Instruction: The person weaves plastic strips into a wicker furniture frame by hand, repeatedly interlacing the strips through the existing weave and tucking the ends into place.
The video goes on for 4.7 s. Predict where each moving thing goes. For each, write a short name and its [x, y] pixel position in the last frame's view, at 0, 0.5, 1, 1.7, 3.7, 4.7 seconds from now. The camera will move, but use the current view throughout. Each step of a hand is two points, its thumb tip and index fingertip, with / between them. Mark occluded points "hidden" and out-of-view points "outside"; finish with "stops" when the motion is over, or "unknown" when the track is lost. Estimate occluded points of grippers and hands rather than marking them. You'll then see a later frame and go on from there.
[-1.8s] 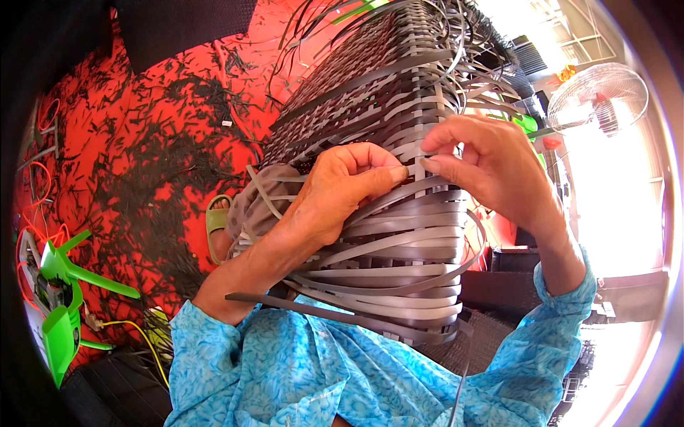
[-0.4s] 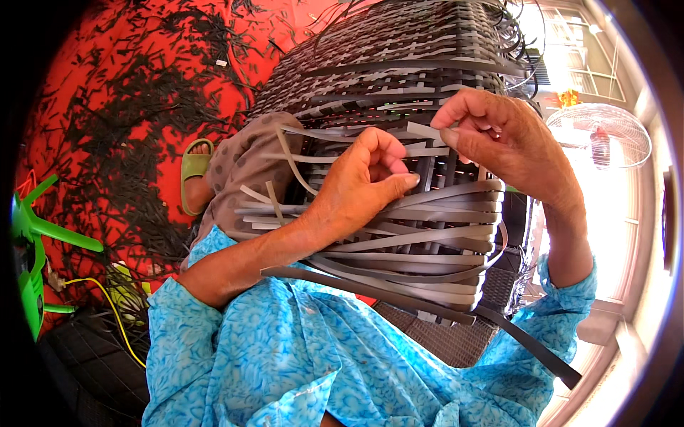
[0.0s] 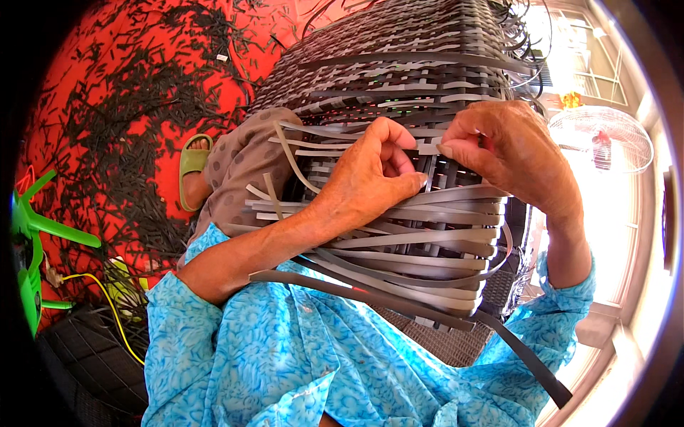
light grey plastic strip: [430, 147] [431, 153] [424, 157] [424, 143] [483, 145] [483, 145]
grey plastic strip: hidden hidden hidden hidden [482, 174] [467, 173]
left hand: [422, 179]/[409, 146] [414, 179]/[410, 145] [406, 170]/[406, 155] [354, 119]/[352, 129] [465, 159]/[479, 153] [478, 192]/[492, 171]
right hand: [451, 144]/[456, 138] [455, 150]/[458, 143] [440, 158]/[449, 151] [510, 183]/[517, 173] [476, 245]/[478, 201] [432, 188]/[458, 176]

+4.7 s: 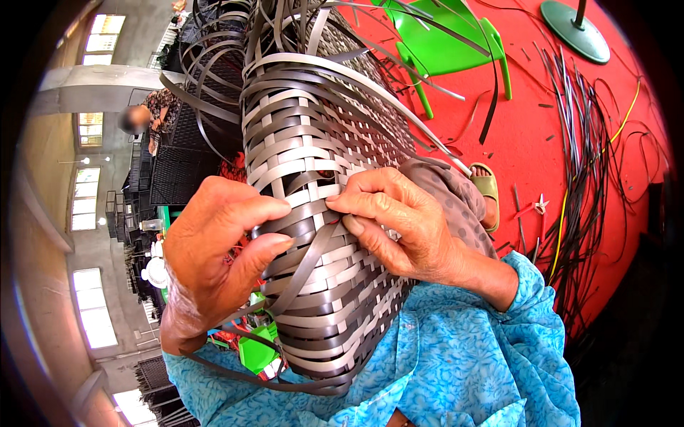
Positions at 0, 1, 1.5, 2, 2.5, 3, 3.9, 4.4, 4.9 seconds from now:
grey plastic strip: [308, 207] [304, 186] [290, 192] [274, 197] [296, 180] [304, 186] [283, 185] [314, 183] [341, 193]
left hand: [283, 239]/[280, 205] [287, 243]/[281, 210] [274, 258]/[273, 221] [259, 208]/[260, 203] [269, 203]/[266, 194] [277, 191]/[268, 190] [268, 190]/[268, 192] [303, 189]/[274, 152] [350, 251]/[348, 236]
right hand: [352, 219]/[337, 198] [340, 182]/[322, 167] [328, 195]/[305, 176] [327, 185]/[306, 171] [340, 175]/[320, 163] [339, 183]/[332, 172] [322, 203]/[302, 158] [327, 235]/[303, 173] [366, 203]/[358, 149]

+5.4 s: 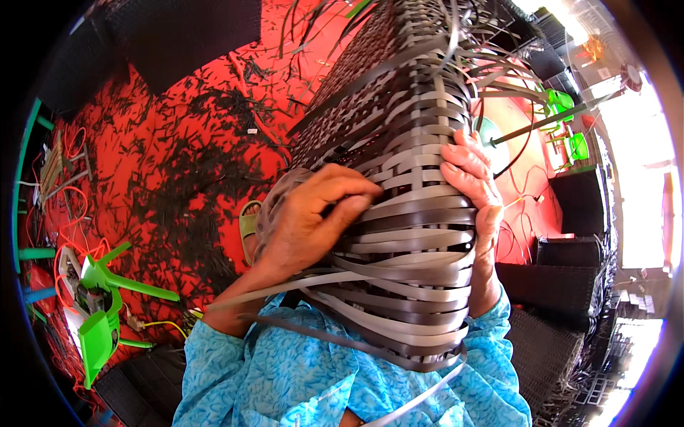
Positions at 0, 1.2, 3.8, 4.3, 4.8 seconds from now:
dark grey plastic strip: hidden [412, 190] hidden [387, 210] [377, 216]
left hand: [362, 196]/[371, 188] [371, 180]/[360, 173] [420, 250]/[430, 192] [424, 255]/[416, 194] [426, 261]/[415, 196]
right hand: [495, 211]/[435, 164] [445, 192]/[449, 178] unknown

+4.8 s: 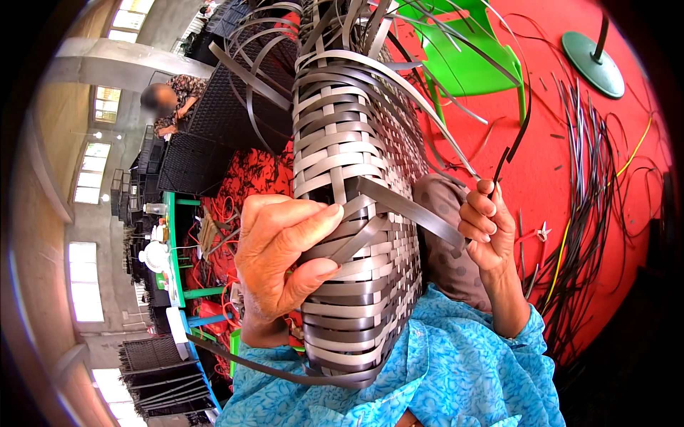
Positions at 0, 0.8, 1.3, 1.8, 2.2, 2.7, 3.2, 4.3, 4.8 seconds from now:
dark grey plastic strip: [419, 216] [303, 301] [286, 295] [274, 280] [404, 208] [438, 175] [404, 180] [353, 192] [333, 188]
left hand: [349, 272]/[333, 210] [337, 268]/[327, 209] [332, 273]/[322, 212] [326, 263]/[319, 213] [329, 260]/[314, 223] [344, 259]/[327, 228] [319, 221]/[309, 205] [251, 209]/[250, 203] [300, 208]/[292, 190]
right hand: [498, 189]/[489, 186] [450, 236]/[440, 238] [400, 254]/[400, 243] [448, 190]/[434, 188] [419, 149]/[421, 149] [382, 179]/[417, 186] [362, 182]/[382, 191] [402, 173]/[388, 152] [383, 214]/[367, 188]

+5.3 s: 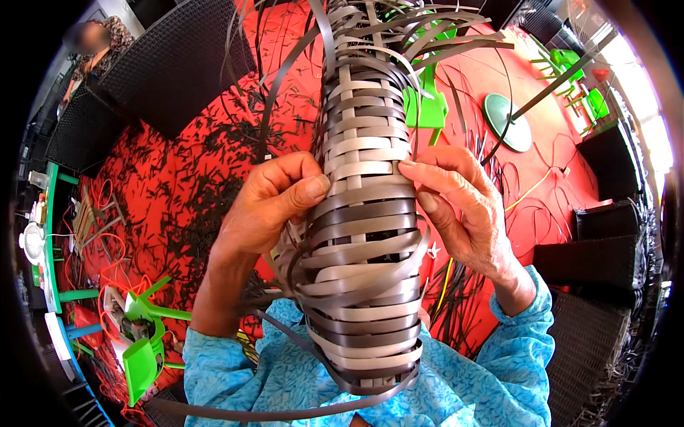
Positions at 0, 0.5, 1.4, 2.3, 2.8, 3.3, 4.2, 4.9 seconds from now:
dark grey plastic strip: [358, 183] [383, 186] hidden hidden hidden hidden hidden hidden
long grey plastic strip: hidden hidden [224, 131] [459, 152] [414, 156] [416, 171] [349, 193] [391, 194]
left hand: [326, 177]/[314, 198] [355, 192]/[348, 203] [377, 268]/[372, 212] [386, 241]/[398, 229] [388, 232]/[401, 208] [397, 230]/[414, 204] [268, 200]/[271, 206] [364, 233]/[366, 211]
right hand: [416, 200]/[404, 163] [420, 167]/[405, 150] [217, 142]/[253, 160] outside/[470, 45] [402, 97]/[441, 95] [422, 184]/[463, 175] [430, 206]/[406, 181] [437, 211]/[422, 193]

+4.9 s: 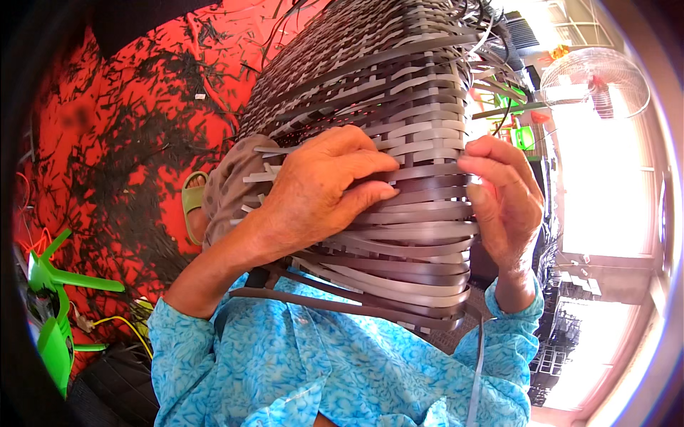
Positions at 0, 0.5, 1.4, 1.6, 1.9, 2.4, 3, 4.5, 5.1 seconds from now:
long dark grey plastic strip: hidden [462, 79] [521, 152] [515, 180] [448, 171] [430, 207] [545, 146] [515, 118] [457, 122]
left hand: [379, 187]/[388, 166] outside [500, 261]/[456, 163] [443, 256]/[450, 185] [434, 253]/[439, 188] [448, 256]/[435, 190] [438, 258]/[437, 192] [450, 266]/[424, 145] [438, 271]/[407, 136]
right hand: [467, 182]/[465, 165] [514, 124]/[450, 91] [610, 99]/[605, 97] [591, 151]/[593, 146] [523, 186]/[533, 181] [498, 200]/[505, 197] [543, 154]/[552, 148] [505, 117]/[495, 100] [455, 147]/[450, 118]

